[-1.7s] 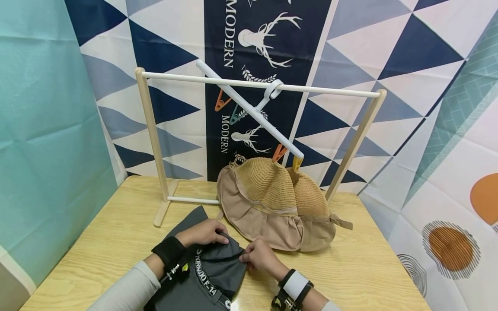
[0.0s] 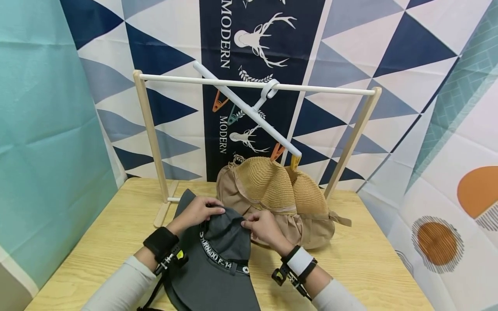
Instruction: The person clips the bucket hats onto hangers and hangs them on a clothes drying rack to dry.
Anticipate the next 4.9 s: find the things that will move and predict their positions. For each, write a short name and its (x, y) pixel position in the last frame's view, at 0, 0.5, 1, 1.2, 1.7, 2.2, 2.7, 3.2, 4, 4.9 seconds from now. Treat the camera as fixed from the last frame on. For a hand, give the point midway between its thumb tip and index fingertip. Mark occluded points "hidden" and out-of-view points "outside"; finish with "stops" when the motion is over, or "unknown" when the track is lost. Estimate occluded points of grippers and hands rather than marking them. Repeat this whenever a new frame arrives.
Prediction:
dark gray bucket hat: (212, 256) (216, 244) (216, 231) (217, 227) (222, 213) (221, 193) (220, 189) (221, 181) (217, 179) (225, 175)
white hanger with colored clips: (248, 110) (248, 110) (248, 110) (248, 110) (248, 110) (248, 110) (248, 110) (248, 110) (249, 110) (256, 117)
left hand: (233, 210) (232, 197) (229, 187) (228, 183) (229, 173) (226, 160) (224, 154) (224, 145) (223, 143) (223, 129)
right hand: (251, 224) (250, 210) (248, 194) (248, 185) (244, 167) (240, 142) (244, 133) (241, 121) (240, 111) (240, 112)

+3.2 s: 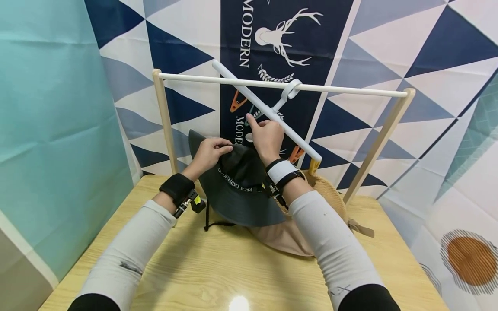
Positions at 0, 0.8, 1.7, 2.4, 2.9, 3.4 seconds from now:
dark gray bucket hat: (237, 183) (232, 181) (241, 177) (244, 178) stops
left hand: (241, 147) (239, 145) (240, 130) stops
right hand: (259, 123) (259, 111) (259, 113) (256, 118) (256, 118) (259, 123)

